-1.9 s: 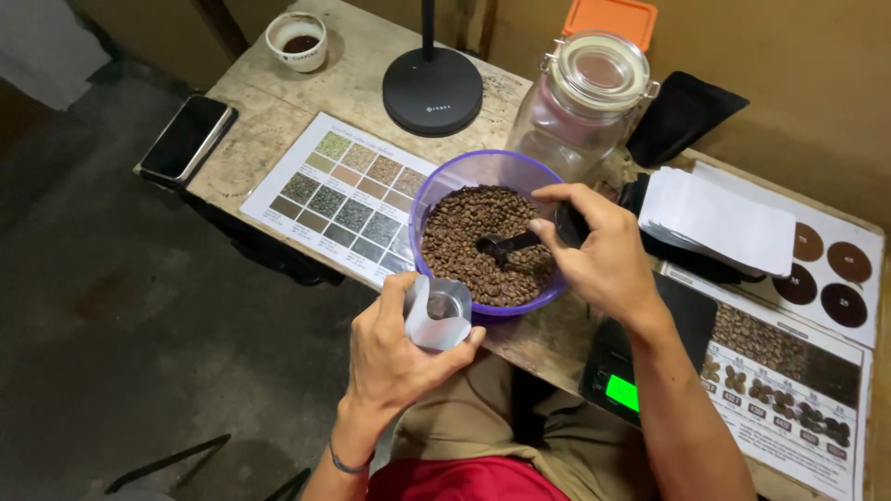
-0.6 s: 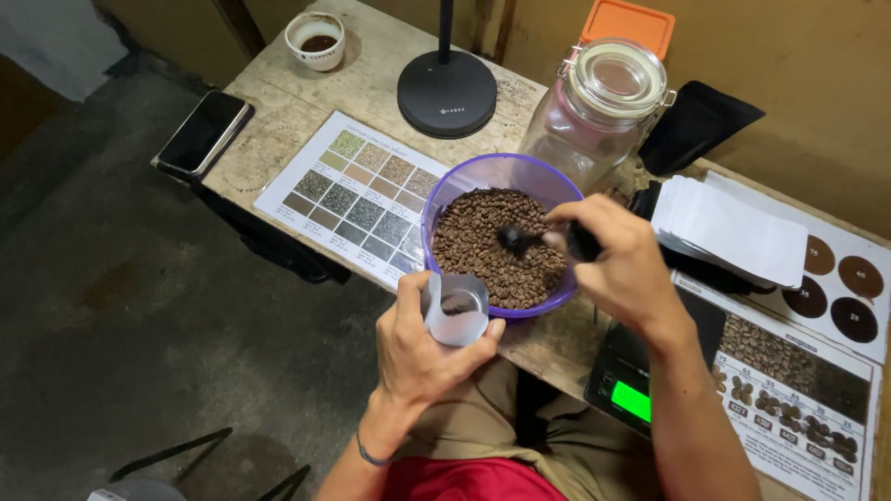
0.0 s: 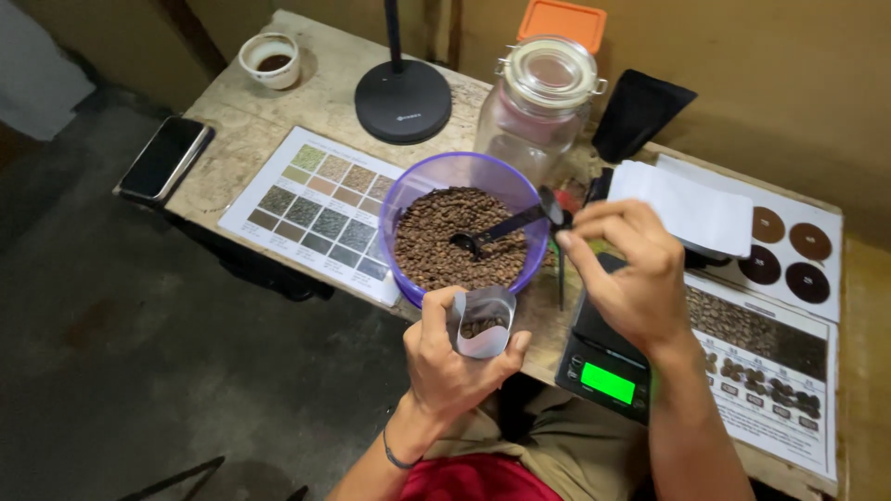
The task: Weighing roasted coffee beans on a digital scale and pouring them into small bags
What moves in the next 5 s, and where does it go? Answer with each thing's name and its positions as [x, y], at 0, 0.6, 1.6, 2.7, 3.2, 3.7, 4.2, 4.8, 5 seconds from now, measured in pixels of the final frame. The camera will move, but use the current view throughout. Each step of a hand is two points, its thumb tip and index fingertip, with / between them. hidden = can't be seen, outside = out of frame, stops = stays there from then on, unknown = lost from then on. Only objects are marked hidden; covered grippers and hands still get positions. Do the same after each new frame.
black coffee scoop: [512, 224] [512, 223] [512, 223] [512, 223] [512, 223] [512, 223] [496, 228] [518, 226] [490, 258]
white stand-up pouch: [482, 321] [625, 297] [673, 294] [673, 294] [638, 312] [474, 330] [413, 309] [412, 296] [409, 294]
left hand: [526, 333]/[465, 300] [631, 308]/[610, 243] [611, 291]/[624, 282] [576, 286]/[597, 263] [685, 354]/[634, 262] [508, 353]/[462, 308] [450, 330]/[390, 283] [449, 316]/[386, 274] [449, 314]/[384, 274]
right hand: [561, 235]/[573, 242] [645, 318]/[650, 316] [696, 328]/[700, 320] [716, 325]/[721, 310] [656, 337]/[656, 337] [552, 235]/[577, 175] [502, 212]/[505, 199] [547, 201]/[550, 191] [511, 244]/[519, 237]

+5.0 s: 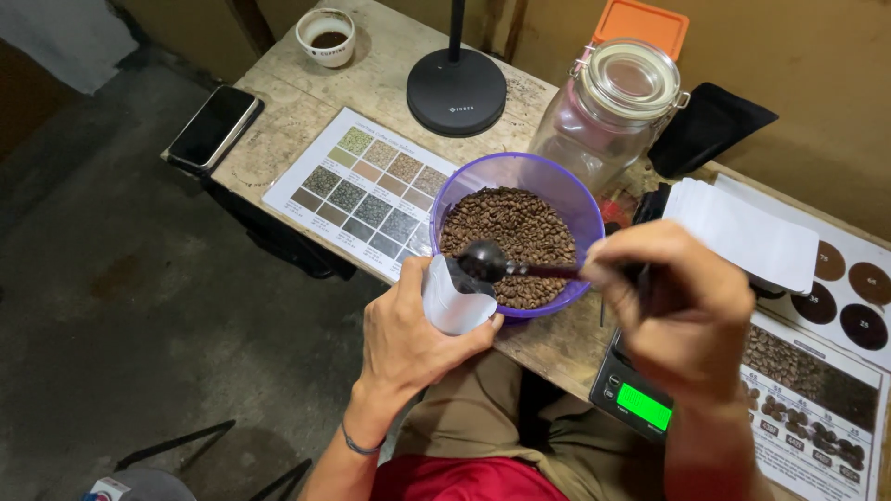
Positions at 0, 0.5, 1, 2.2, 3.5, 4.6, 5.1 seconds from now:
black coffee scoop: [550, 270] [560, 235] [562, 225] stops
white stand-up pouch: [457, 295] [458, 301] [505, 325] [735, 321] [712, 318] [744, 373] [751, 398]
left hand: [497, 321]/[434, 272] [498, 327]/[441, 280] [550, 353]/[490, 305] [687, 315]/[698, 314] [629, 303]/[635, 294] [804, 358]/[809, 351] [804, 379]/[798, 382]
right hand: [588, 263]/[599, 256] [572, 225]/[573, 196] [572, 219]/[635, 149] [754, 341]/[755, 340] [746, 355]/[735, 374] [796, 352]/[802, 365] [810, 385]/[816, 398]

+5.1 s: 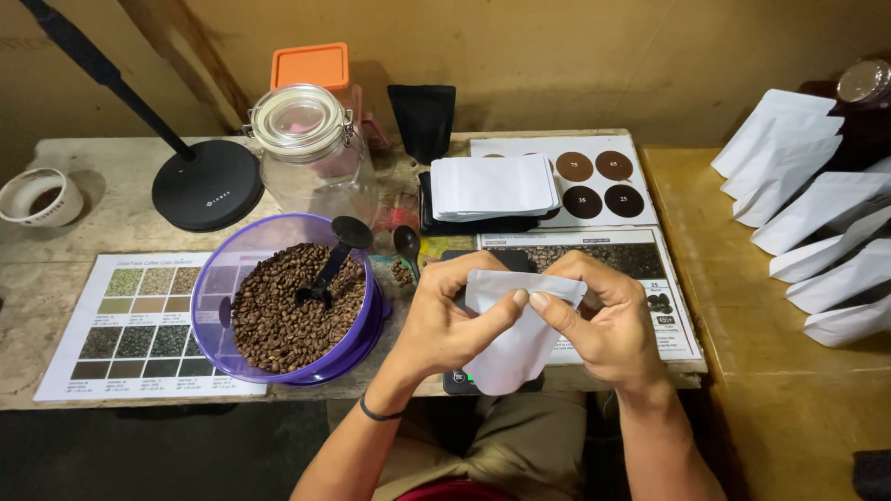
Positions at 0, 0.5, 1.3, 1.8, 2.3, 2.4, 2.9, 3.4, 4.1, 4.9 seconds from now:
white stand-up pouch: [515, 328] [518, 329] [535, 306] [554, 306] [588, 301] [600, 299] [713, 285] [843, 330] outside outside
left hand: [519, 298]/[515, 303] [511, 293]/[507, 302] [526, 290]/[526, 290] [543, 284]/[534, 290] [563, 270]/[563, 291] [576, 267]/[576, 288] [691, 286]/[674, 281] [822, 329]/[801, 320] [877, 346]/[871, 330] [773, 346]/[775, 328]
right hand: [529, 298]/[541, 305] [544, 290]/[545, 300] [538, 287]/[549, 301] [587, 281]/[592, 294] [631, 274]/[632, 292] [643, 271]/[644, 289] [779, 270]/[762, 275] [783, 348]/[860, 345] outside [858, 347]/outside

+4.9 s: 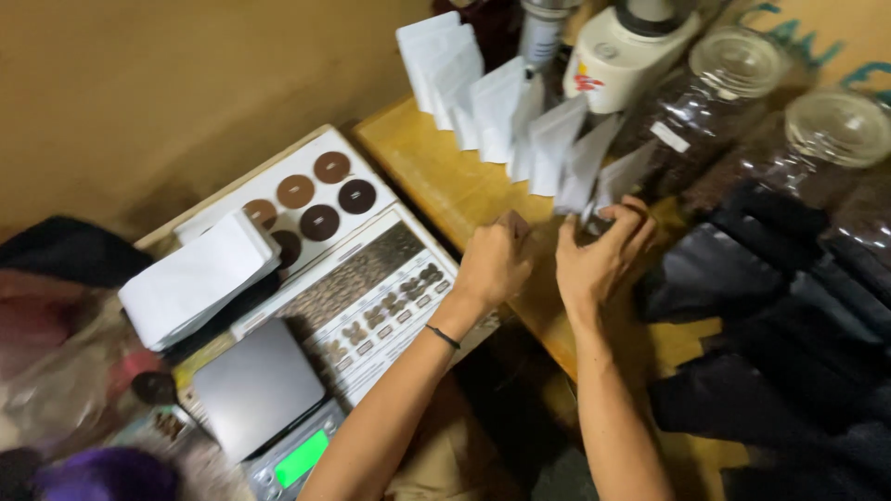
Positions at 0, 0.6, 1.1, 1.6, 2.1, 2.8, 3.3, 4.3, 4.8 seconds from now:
white stand-up pouch: [621, 181] [593, 219] stops
white stand-up pouch: [199, 277] [199, 277] [187, 276] [175, 273] [184, 264] [142, 282] [132, 300] [132, 294] [138, 294]
left hand: [530, 253]/[525, 235] [212, 288]/[208, 277] [200, 303]/[181, 292] [140, 307]/[71, 293] [129, 310]/[142, 309] [152, 320]/[159, 311] [165, 324]/[162, 316] [173, 321]/[189, 308] [182, 326]/[191, 322]
right hand: [576, 218]/[605, 219] [310, 303]/[324, 302] [226, 270]/[241, 234] [230, 242]/[234, 252] [234, 221]/[240, 238] [153, 316]/[132, 312] [155, 317]/[145, 314] [174, 315]/[156, 317] [194, 315]/[180, 318]

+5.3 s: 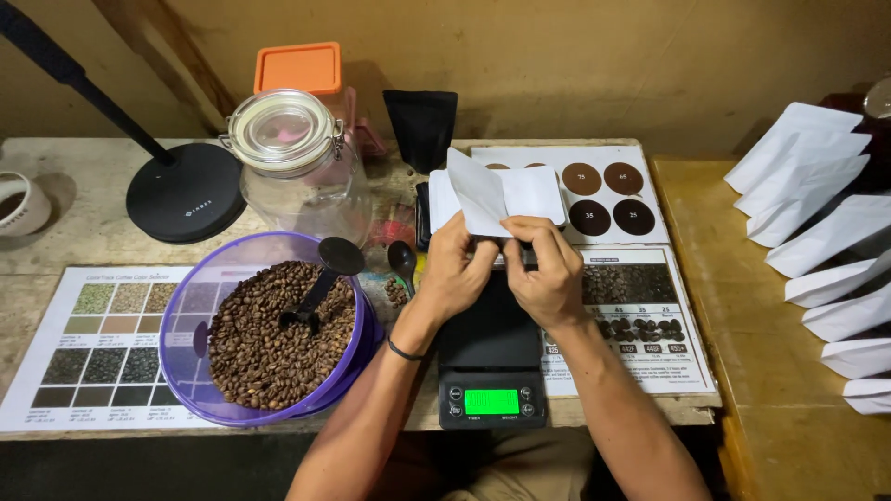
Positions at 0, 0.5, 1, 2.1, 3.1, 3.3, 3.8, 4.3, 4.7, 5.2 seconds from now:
white stand-up pouch: [479, 193] [488, 197] [502, 200] [509, 206] [516, 214] [522, 213] [521, 215] [522, 219] [513, 224] [472, 300]
left hand: [489, 236]/[493, 244] [486, 240]/[476, 258] [513, 261]/[497, 275] [453, 204]/[446, 197] [450, 203]/[448, 212] [452, 201]/[449, 212] [449, 198]/[449, 211] [449, 197]/[447, 210] [432, 197]/[432, 208] [495, 297]/[478, 258]
right hand: [512, 232]/[505, 229] [519, 229]/[507, 243] [519, 225]/[522, 227] [532, 236]/[536, 219] [543, 242]/[549, 220] [552, 243]/[556, 218] [553, 243]/[560, 215] [553, 242]/[564, 218] [551, 255]/[561, 232] [494, 315]/[493, 322]

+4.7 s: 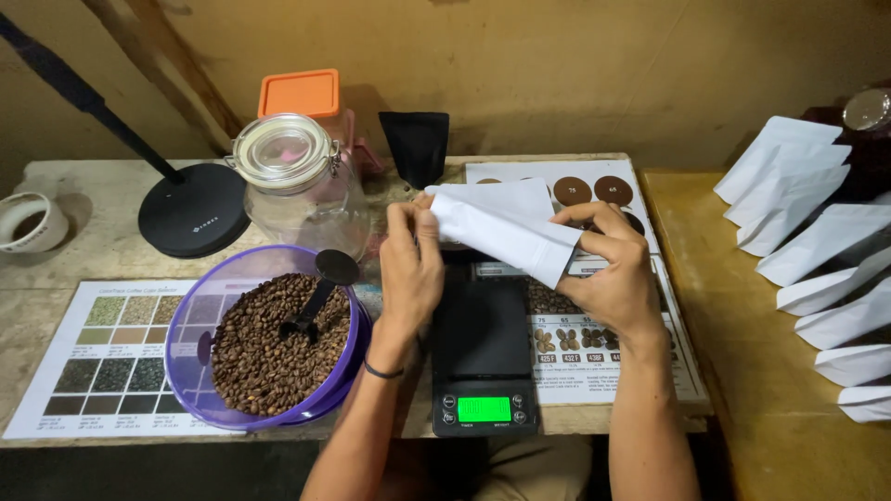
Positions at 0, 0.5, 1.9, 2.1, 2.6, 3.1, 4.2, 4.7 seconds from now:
black coffee scoop: [319, 296] [319, 296] [303, 319] [284, 290] [305, 341] [287, 323] [243, 403] [302, 326]
white stand-up pouch: [503, 235] [462, 307] [215, 484] [197, 478] [194, 460] [200, 444] [191, 434] [194, 438]
left hand: [425, 210]/[426, 221] [486, 304]/[468, 266] outside/[219, 436] [233, 486]/[189, 439] [244, 475]/[184, 431] [251, 450]/[178, 421] [240, 437]/[167, 415] [240, 444]/[166, 416]
right hand: [540, 264]/[549, 242] [481, 320]/[481, 327] [294, 332]/[276, 304] [296, 292]/[275, 291] [300, 333]/[296, 334] [266, 302]/[268, 284] [274, 381]/[220, 427] [294, 317]/[267, 300]

